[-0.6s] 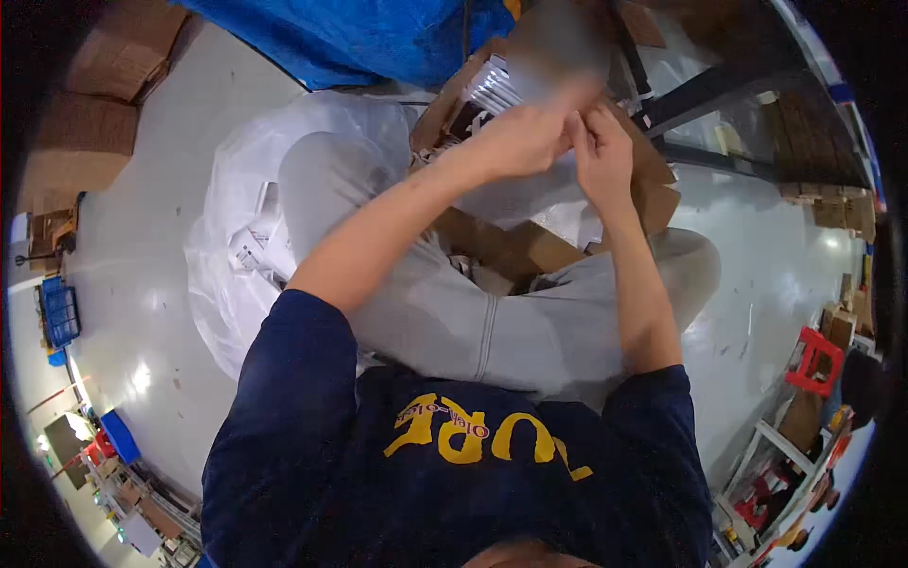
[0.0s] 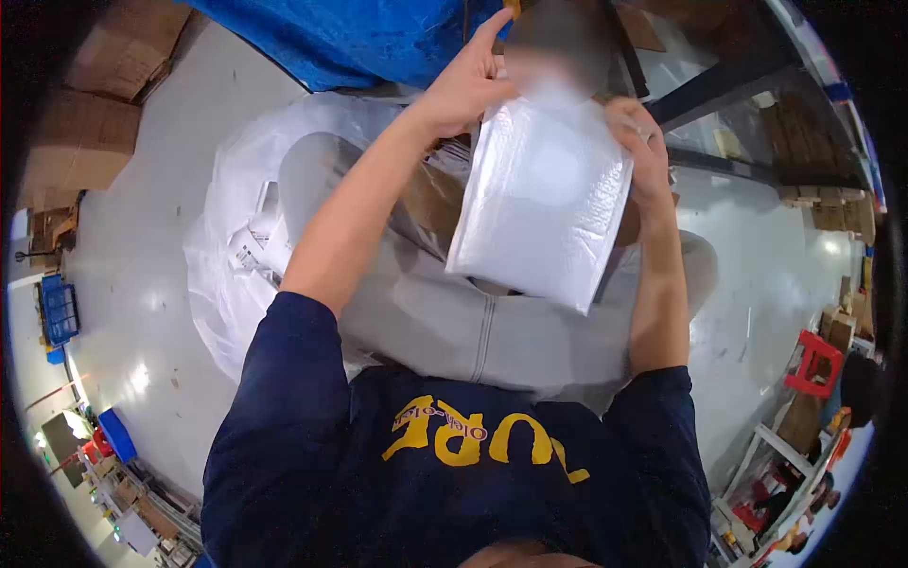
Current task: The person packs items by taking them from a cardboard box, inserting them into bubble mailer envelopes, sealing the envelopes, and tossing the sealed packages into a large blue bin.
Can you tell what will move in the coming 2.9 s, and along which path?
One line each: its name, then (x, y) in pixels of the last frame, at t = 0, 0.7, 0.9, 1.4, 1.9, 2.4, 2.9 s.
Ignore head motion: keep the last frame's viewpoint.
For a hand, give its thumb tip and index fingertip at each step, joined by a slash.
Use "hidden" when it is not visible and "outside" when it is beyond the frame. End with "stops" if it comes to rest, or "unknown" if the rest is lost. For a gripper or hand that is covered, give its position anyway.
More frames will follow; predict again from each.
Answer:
white bubble mailer: (542, 199) (532, 171) outside hidden hidden hidden hidden
small item in clear plastic bag: hidden hidden hidden (574, 188) (569, 181) (541, 123) (560, 147)
left hand: (526, 95)/(522, 33) (521, 95)/(521, 98) outside outside (448, 11)/outside (496, 42)/(467, 20) (501, 91)/(490, 60)
right hand: (613, 112)/(603, 113) (611, 117)/(613, 106) (642, 115)/(635, 101) (640, 135)/(652, 132) (545, 219)/(555, 202) (552, 139)/(548, 122) (485, 137)/(471, 117)

